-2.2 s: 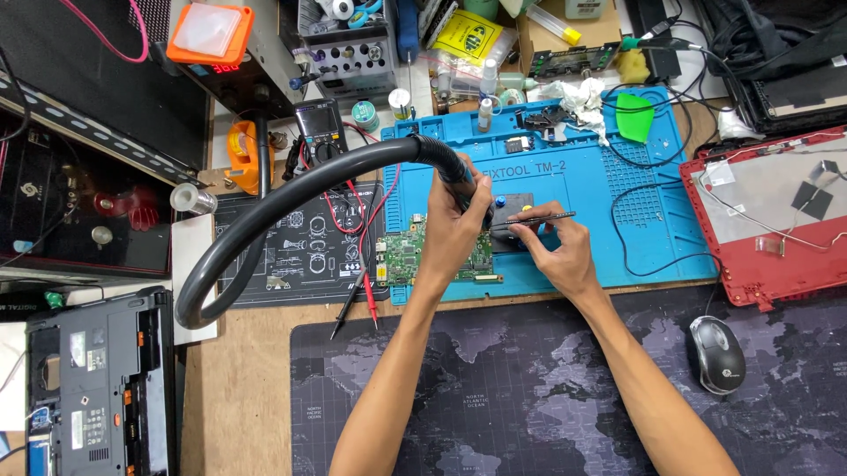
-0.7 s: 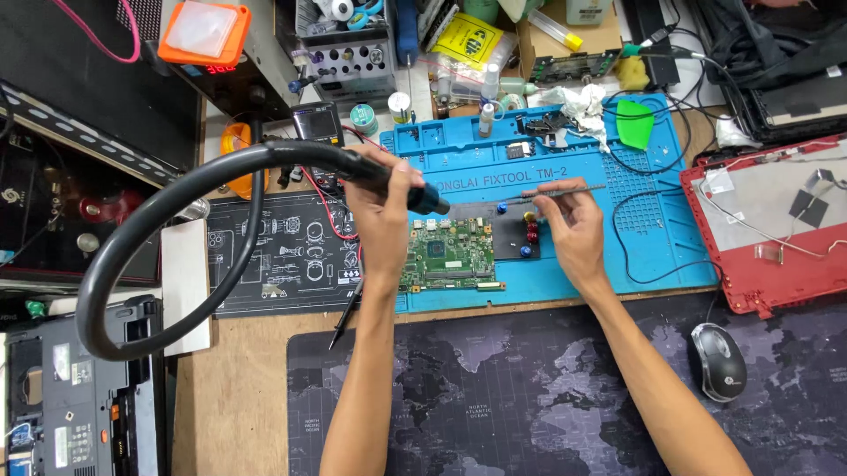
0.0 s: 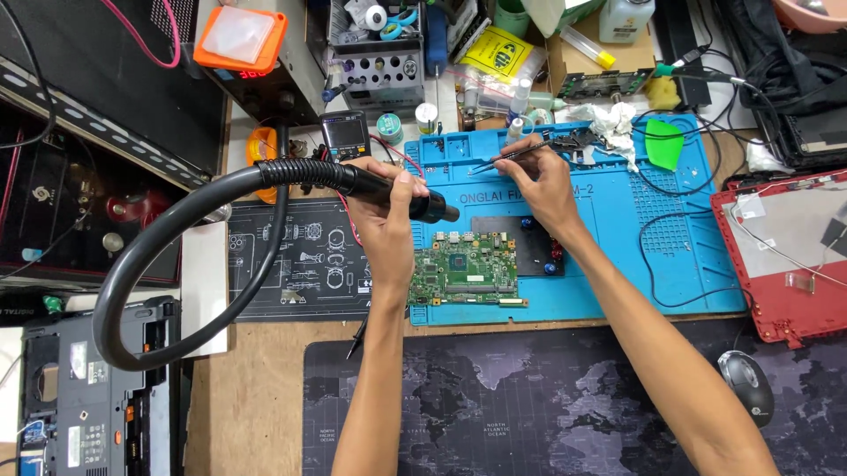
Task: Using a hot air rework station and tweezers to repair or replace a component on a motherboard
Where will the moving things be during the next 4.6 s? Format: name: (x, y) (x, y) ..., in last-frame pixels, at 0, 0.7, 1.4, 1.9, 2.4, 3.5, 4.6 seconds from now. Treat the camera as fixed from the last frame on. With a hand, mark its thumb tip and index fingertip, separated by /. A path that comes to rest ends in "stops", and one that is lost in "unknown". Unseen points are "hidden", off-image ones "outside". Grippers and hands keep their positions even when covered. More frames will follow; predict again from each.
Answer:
black hot air gun with hose: (384, 193) (377, 195) (477, 211) (496, 198) stops
metal tweezers: (511, 155) (539, 159) (579, 249) (572, 247) stops
left hand: (407, 169)/(388, 172) (396, 170)/(376, 175) (507, 207)/(494, 201) (529, 209)/(524, 204) (536, 214)/(530, 216) (531, 213)/(526, 210) (527, 210)/(524, 208)
right hand: (497, 162)/(500, 155) (524, 163)/(527, 158) (566, 249)/(566, 243) (560, 248)/(558, 244) (555, 249)/(555, 245) stops

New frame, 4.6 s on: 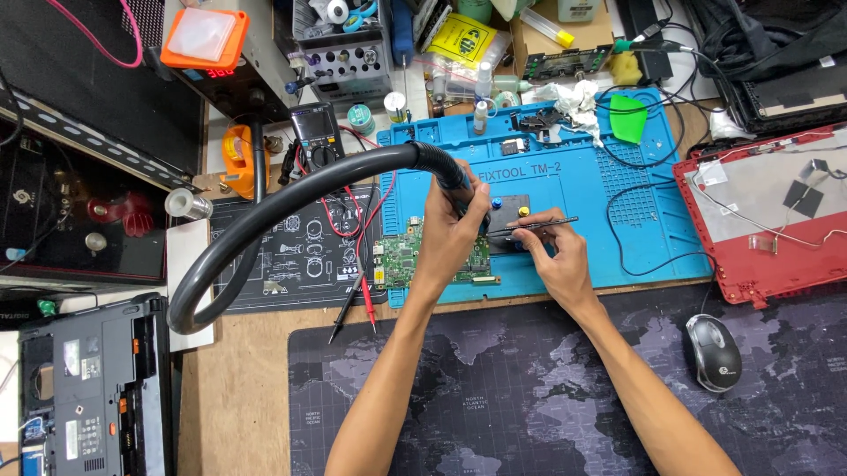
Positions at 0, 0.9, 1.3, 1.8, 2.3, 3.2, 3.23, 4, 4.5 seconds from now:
black hot air gun with hose: (453, 177) (460, 177) (457, 177) (457, 178) (455, 179) (402, 180) (392, 180) (338, 178) (339, 177)
metal tweezers: (533, 225) (538, 227) (534, 228) (533, 230) (533, 231) (539, 220) (540, 218) (474, 137) (474, 138)
left hand: (482, 186)/(478, 183) (492, 190)/(487, 189) (488, 188)/(483, 192) (490, 191)/(484, 193) (486, 191)/(483, 189) (435, 173)/(425, 171) (426, 171)/(416, 169) (362, 157)/(346, 159) (360, 157)/(344, 161)
right hand: (517, 229)/(519, 223) (522, 227)/(523, 223) (517, 228)/(518, 224) (514, 231)/(515, 226) (514, 231)/(515, 226) (525, 222)/(524, 217) (525, 220)/(524, 215) (464, 140)/(468, 136) (461, 142)/(466, 137)

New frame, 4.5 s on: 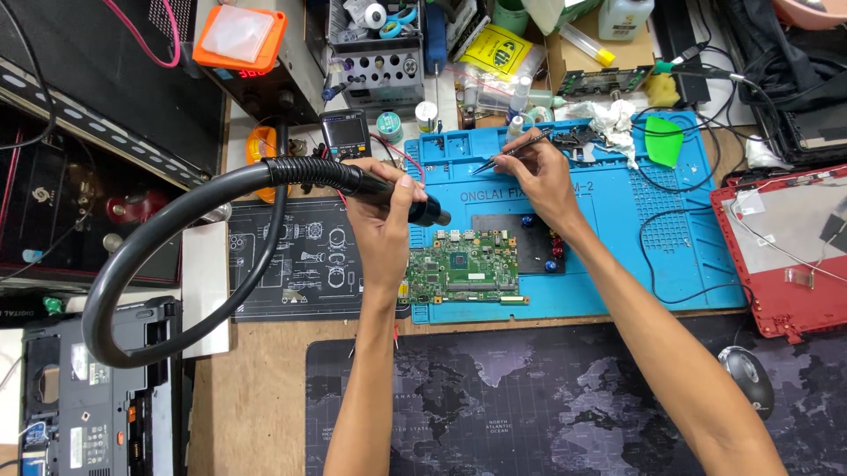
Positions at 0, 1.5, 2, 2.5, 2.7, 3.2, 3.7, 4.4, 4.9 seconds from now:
black hot air gun with hose: (384, 192) (440, 214) (503, 206) stops
metal tweezers: (511, 153) (580, 242) (576, 256) (571, 261) (570, 261) (569, 261) (569, 262) (575, 257) (579, 251)
left hand: (407, 172)/(390, 176) (474, 204)/(464, 202) (537, 218)/(530, 214) (540, 221)/(535, 225) (534, 221)/(531, 224) (539, 221)/(536, 221) (538, 221)/(536, 219) (535, 221)/(532, 221) (533, 218)/(530, 222)
right hand: (497, 157)/(502, 152) (564, 245)/(567, 239) (562, 256)/(564, 252) (556, 258)/(557, 253) (552, 259)/(556, 256) (551, 259)/(555, 256) (551, 259)/(555, 256) (557, 256)/(560, 252) (563, 252)/(568, 248)

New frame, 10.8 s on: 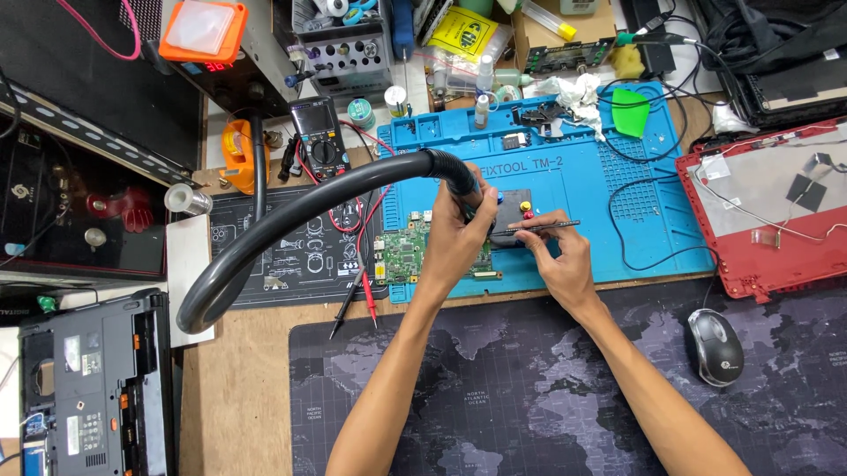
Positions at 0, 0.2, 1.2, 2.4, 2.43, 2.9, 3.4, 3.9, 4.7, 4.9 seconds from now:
black hot air gun with hose: (463, 181) (463, 181) (463, 182) (455, 181) (455, 181) (459, 181) (459, 181) (419, 180) (322, 174) (321, 172)
metal tweezers: (536, 227) (537, 227) (536, 227) (535, 228) (535, 228) (535, 227) (536, 227) (551, 217) (470, 131) (471, 128)
left hand: (493, 190)/(490, 192) (493, 190)/(490, 190) (494, 190)/(490, 190) (484, 188)/(481, 187) (485, 188)/(481, 188) (491, 190)/(487, 190) (489, 189)/(486, 191) (452, 178)/(443, 171) (346, 153)/(329, 157) (347, 153)/(330, 157)
right hand: (518, 228)/(521, 226) (516, 230)/(521, 226) (518, 228)/(521, 225) (517, 229)/(522, 225) (517, 229)/(521, 225) (516, 229)/(520, 226) (518, 228)/(522, 225) (538, 220)/(543, 214) (461, 135)/(464, 130) (461, 133)/(464, 129)

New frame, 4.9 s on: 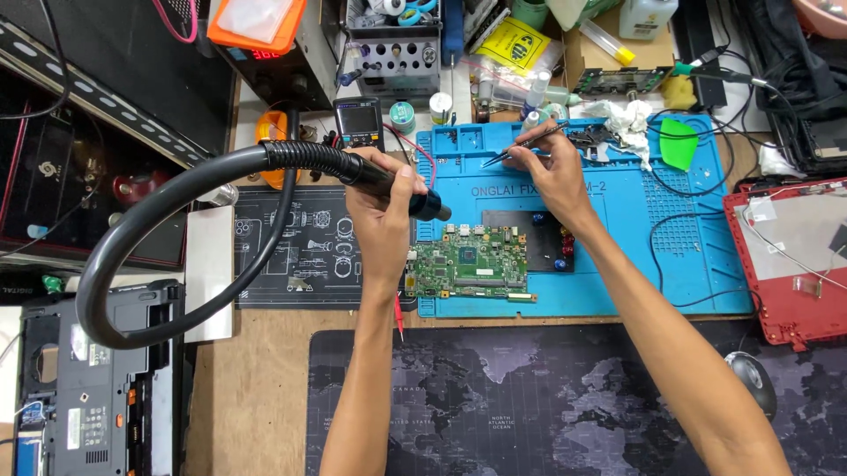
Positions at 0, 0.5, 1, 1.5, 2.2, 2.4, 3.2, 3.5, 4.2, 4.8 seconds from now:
black hot air gun with hose: (381, 181) (385, 184) (382, 184) (383, 188) (492, 214) (513, 207) stops
metal tweezers: (523, 144) (521, 148) (520, 147) (548, 161) (585, 256) (581, 259) stops
left hand: (410, 163)/(393, 166) (413, 164)/(396, 167) (409, 163)/(392, 168) (411, 166)/(395, 171) (527, 221)/(519, 214) (547, 219)/(541, 217) stops
right hand: (512, 148)/(515, 144) (509, 152)/(511, 148) (506, 152)/(510, 147) (532, 166)/(533, 160) (566, 257)/(570, 252) (566, 259)/(568, 255) stops

